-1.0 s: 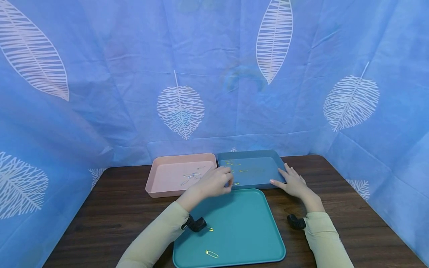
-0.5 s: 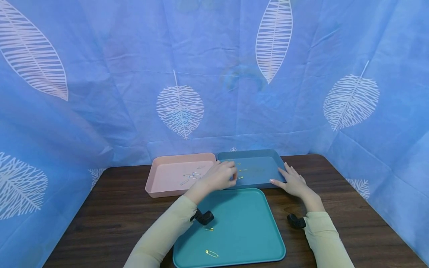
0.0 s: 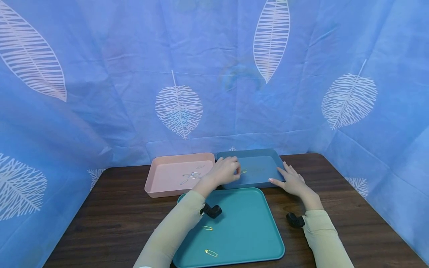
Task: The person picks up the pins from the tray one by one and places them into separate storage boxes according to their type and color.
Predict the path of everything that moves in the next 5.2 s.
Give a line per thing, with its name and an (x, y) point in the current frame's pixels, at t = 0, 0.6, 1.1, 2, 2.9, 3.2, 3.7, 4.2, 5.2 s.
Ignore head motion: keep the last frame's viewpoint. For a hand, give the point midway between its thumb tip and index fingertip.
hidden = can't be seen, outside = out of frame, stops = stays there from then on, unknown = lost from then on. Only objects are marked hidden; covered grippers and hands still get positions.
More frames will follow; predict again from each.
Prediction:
gold safety pin: (243, 172) (248, 169) (249, 163) (248, 158) hidden hidden hidden hidden hidden
left hand: (244, 175) (249, 171) (250, 166) (250, 157) (249, 158) (249, 159) (246, 159) (237, 165) (213, 197)

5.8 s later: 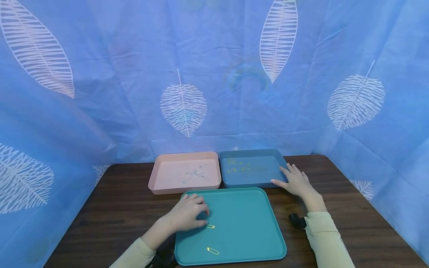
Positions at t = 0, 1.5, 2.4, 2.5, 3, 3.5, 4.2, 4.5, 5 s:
gold safety pin: (210, 226) (210, 224) (216, 210) (217, 208) (224, 196) (232, 187) (241, 176) (246, 172) (252, 167)
left hand: (213, 220) (209, 226) (215, 214) (216, 212) (223, 199) (230, 189) (240, 178) (245, 174) (252, 169)

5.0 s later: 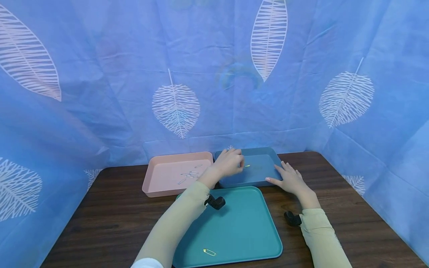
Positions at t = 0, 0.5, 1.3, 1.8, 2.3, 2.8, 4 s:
left hand: (247, 168) (251, 164) (253, 162) (255, 160) (255, 159) (254, 159) (242, 169)

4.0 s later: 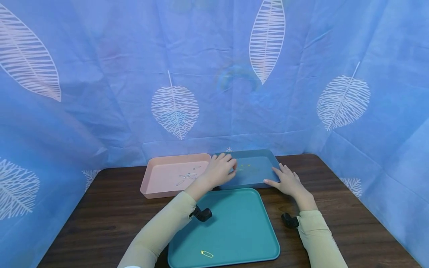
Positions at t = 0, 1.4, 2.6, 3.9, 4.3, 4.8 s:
gold safety pin: (207, 254) (207, 254) (207, 254) (208, 251) (215, 243) (225, 231)
left hand: (240, 170) (219, 203) (211, 250) (208, 251) (214, 243) (225, 231)

